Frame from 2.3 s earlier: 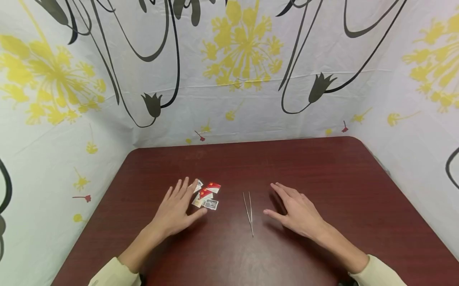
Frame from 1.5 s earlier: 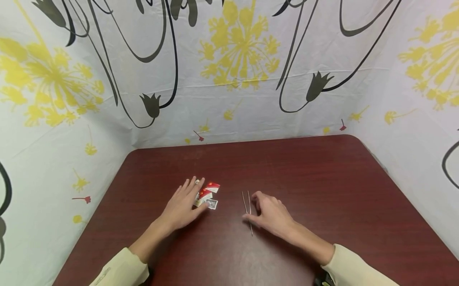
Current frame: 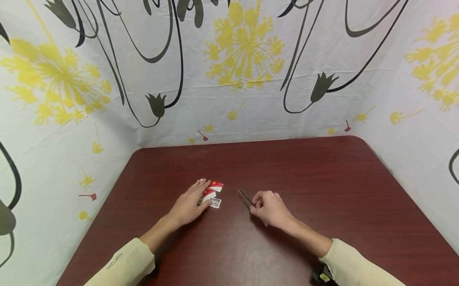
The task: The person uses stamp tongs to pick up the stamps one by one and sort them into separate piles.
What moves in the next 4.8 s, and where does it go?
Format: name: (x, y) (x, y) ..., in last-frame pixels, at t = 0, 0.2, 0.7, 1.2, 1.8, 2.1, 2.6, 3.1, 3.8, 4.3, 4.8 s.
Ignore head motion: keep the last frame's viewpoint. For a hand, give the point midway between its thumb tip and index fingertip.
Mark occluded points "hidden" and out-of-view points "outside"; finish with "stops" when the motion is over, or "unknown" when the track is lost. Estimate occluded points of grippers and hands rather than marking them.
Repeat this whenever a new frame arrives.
metal stamp tongs: (250, 206) (250, 205) (247, 202) (244, 197) (242, 195) stops
right hand: (257, 207) (255, 206) (251, 203) (248, 199) (246, 197) (244, 195) stops

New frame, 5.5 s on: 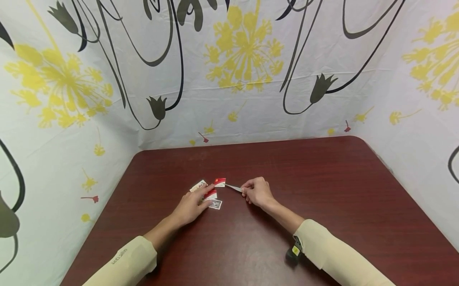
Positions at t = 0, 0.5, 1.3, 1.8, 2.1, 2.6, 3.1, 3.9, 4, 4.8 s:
metal stamp tongs: (243, 191) (248, 187) (279, 178) (293, 177) (295, 176) (298, 175) (299, 173) (299, 171) stops
red and white stamp: (220, 183) (225, 179) (255, 170) (268, 170) (271, 171) (274, 170) stops
right hand: (245, 190) (251, 186) (284, 179) (297, 177) (300, 176) (302, 175) (303, 172) (302, 170) stops

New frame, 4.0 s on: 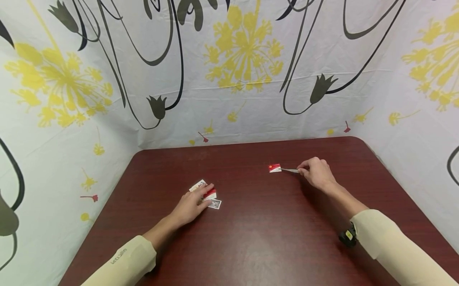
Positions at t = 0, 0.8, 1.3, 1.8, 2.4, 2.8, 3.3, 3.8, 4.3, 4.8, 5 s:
metal stamp tongs: (299, 172) (302, 171) (305, 169) (305, 167) (295, 172) (278, 176) (262, 179) (248, 183) (240, 188) (236, 190) (234, 190)
right hand: (302, 170) (305, 169) (310, 168) (311, 169) (301, 173) (286, 178) (269, 181) (254, 183) (246, 187) (240, 190) (239, 190)

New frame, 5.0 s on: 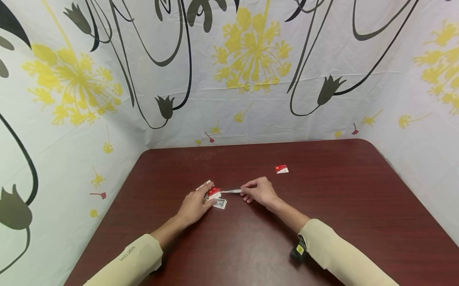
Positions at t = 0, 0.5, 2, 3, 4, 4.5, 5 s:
left hand: (220, 192) (220, 192) (217, 195) (217, 195) (222, 202) (223, 204) unknown

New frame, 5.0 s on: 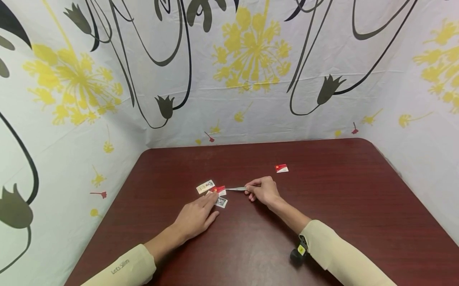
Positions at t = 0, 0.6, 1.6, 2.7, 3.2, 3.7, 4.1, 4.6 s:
metal stamp tongs: (245, 188) (247, 188) (266, 182) (309, 180) (315, 174) stops
red and white stamp: (220, 191) (221, 190) (238, 183) (280, 181) (286, 175) stops
right hand: (250, 188) (251, 188) (271, 181) (314, 179) (321, 173) stops

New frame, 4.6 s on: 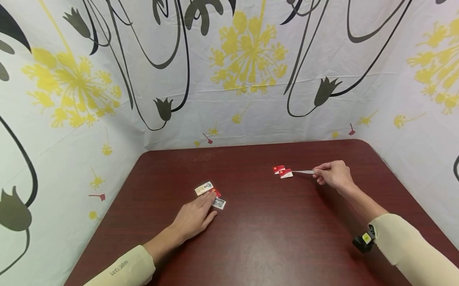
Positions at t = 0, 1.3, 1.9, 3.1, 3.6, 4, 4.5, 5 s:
metal stamp tongs: (313, 172) (282, 178) (250, 191) (238, 197) (238, 197) (237, 196) (240, 195) (242, 193)
right hand: (318, 171) (289, 177) (256, 192) (243, 197) (242, 197) (243, 196) (245, 195) (246, 192)

